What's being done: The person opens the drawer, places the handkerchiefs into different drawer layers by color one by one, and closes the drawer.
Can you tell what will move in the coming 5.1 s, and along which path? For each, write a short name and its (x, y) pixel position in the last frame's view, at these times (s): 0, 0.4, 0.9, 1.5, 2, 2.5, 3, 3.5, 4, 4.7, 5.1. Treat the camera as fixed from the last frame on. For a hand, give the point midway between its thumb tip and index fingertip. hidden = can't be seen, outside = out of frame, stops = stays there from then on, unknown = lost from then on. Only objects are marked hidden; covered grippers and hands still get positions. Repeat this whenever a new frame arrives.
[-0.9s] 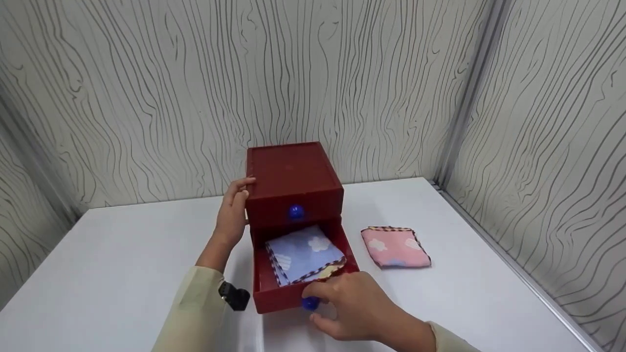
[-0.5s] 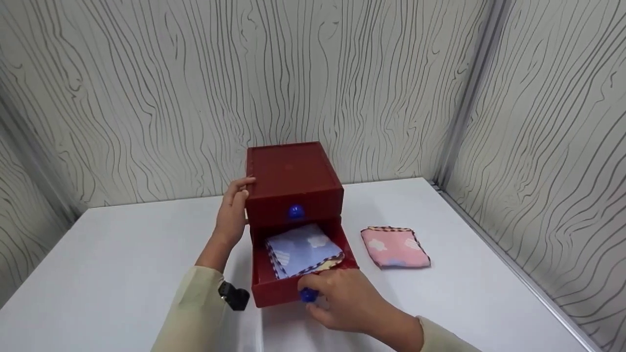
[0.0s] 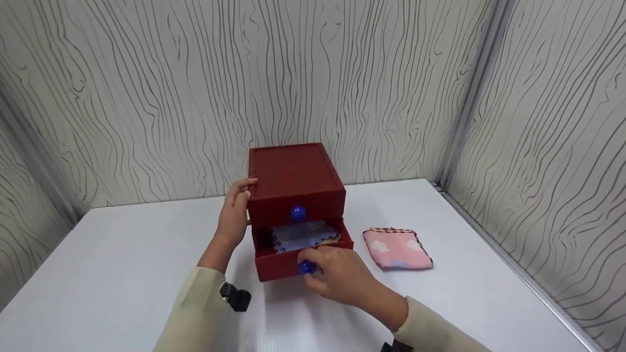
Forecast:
red middle drawer with blue knob: (301, 256) (295, 245) (293, 237) stops
red bottom drawer with blue knob: hidden (291, 262) (291, 262) (291, 262) (293, 259) (293, 259) (298, 271) (302, 286) (305, 293) stops
right hand: (311, 278) (308, 259) (306, 252) (303, 250) (305, 276) (304, 273) (310, 294) (315, 319) (314, 336) (356, 282) (377, 266)

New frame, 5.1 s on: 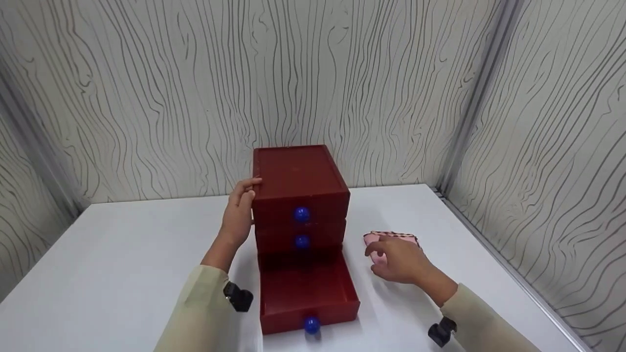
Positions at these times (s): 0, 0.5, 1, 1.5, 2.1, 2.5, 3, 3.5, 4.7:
pink folded handkerchief: (396, 250) (396, 251) (393, 249) (391, 251) (378, 258) (361, 250) (331, 253) (303, 267) (298, 287)
right hand: (378, 269) (382, 267) (384, 262) (388, 251) (385, 250) (369, 247) (338, 249) (307, 267) (305, 301)

